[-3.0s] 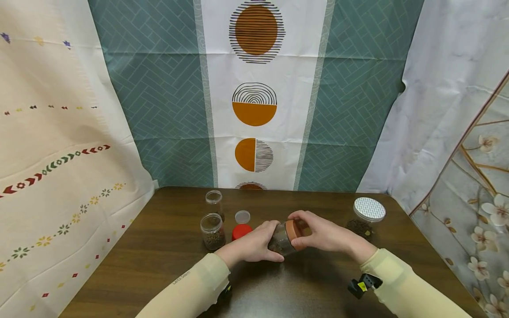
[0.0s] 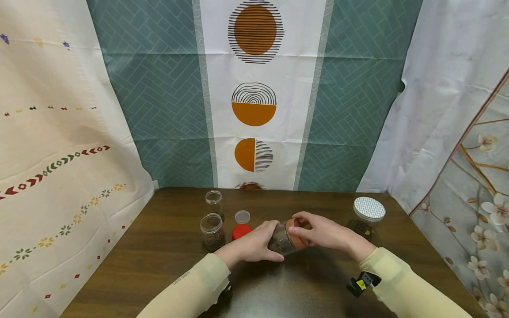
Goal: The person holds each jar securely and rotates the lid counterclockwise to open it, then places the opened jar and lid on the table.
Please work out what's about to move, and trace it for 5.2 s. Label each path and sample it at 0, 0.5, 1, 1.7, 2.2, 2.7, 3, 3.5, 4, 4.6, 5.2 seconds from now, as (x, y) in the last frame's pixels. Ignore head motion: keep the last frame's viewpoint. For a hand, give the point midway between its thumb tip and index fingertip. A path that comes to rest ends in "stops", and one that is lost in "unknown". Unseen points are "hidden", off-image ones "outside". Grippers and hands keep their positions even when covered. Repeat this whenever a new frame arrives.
short glass jar with dark contents: (282, 239) (282, 240) (281, 240) (284, 239) (284, 240) (285, 241) (284, 239) (282, 227) (279, 214) (277, 208) (276, 207)
orange-brown lid: (298, 234) (298, 232) (298, 233) (303, 237) (303, 237) (305, 235) (306, 231) (307, 222) (303, 212) hidden hidden
left hand: (281, 242) (281, 243) (281, 243) (280, 243) (280, 244) (281, 244) (279, 243) (275, 230) (274, 215) (273, 209) (272, 208)
right hand: (288, 226) (289, 229) (289, 234) (289, 221) (295, 227) (302, 229) (305, 226) (306, 221) (302, 215) (297, 218) (295, 221)

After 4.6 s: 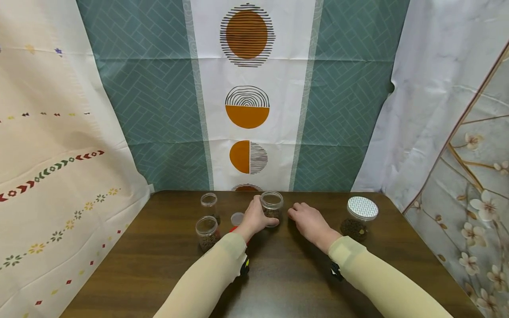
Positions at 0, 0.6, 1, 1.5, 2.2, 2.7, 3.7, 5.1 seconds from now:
silver-white patterned lid: (363, 208) (363, 208) (363, 208) (363, 208) (363, 208) (363, 208) (363, 208) (352, 208)
right hand: (292, 219) (290, 222) (290, 225) (285, 223) (302, 222) (318, 218) (342, 210) (342, 205)

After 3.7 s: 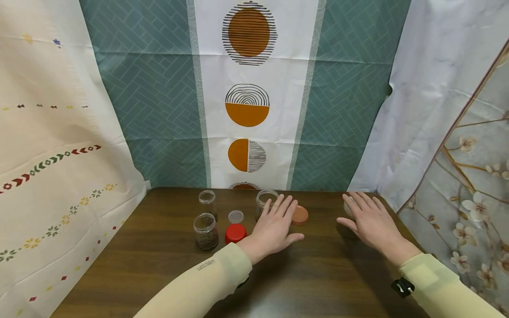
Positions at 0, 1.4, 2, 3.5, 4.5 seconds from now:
large clear jar with dark contents: hidden (347, 228) (330, 233) (287, 239) (284, 244)
silver-white patterned lid: (349, 208) (350, 207) (339, 213) (307, 228) (298, 235)
right hand: (340, 209) (339, 204) (328, 209) (296, 224) (285, 231)

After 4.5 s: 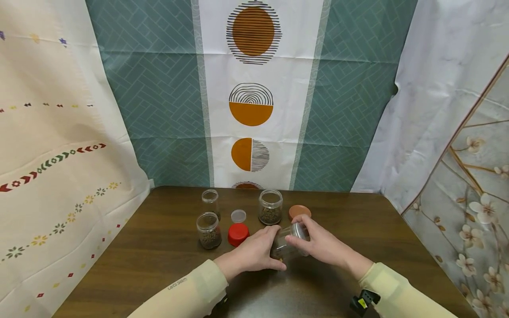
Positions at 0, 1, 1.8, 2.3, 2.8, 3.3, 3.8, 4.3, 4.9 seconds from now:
right hand: (288, 231) (291, 229) (292, 232) (293, 235) (294, 239) (292, 233) (292, 228) (292, 234) (295, 240)

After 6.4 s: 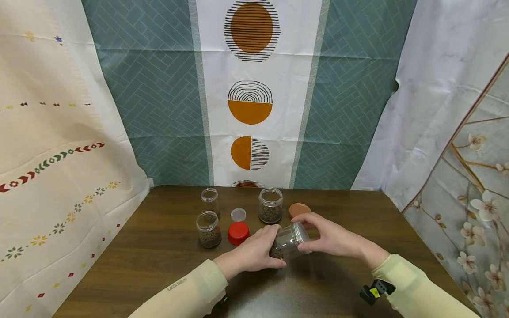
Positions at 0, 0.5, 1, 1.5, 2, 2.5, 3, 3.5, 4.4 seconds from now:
silver-white patterned lid: (303, 237) (303, 236) (304, 236) (304, 237) (305, 238) (307, 238) (309, 237) (311, 235) (316, 234)
right hand: (292, 234) (291, 229) (292, 231) (293, 237) (294, 240) (295, 241) (296, 240) (300, 236) (305, 235)

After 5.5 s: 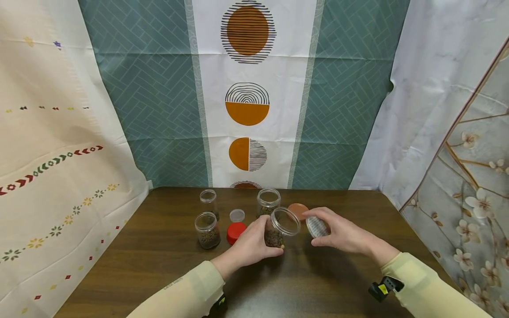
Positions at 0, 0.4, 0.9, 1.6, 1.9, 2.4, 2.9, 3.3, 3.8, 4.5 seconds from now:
silver-white patterned lid: (317, 228) (316, 227) (314, 227) (311, 230) (310, 230) (307, 232) (306, 234) (304, 236) stops
right hand: (304, 229) (303, 227) (301, 228) (300, 232) (300, 233) (297, 232) (295, 236) (294, 239) stops

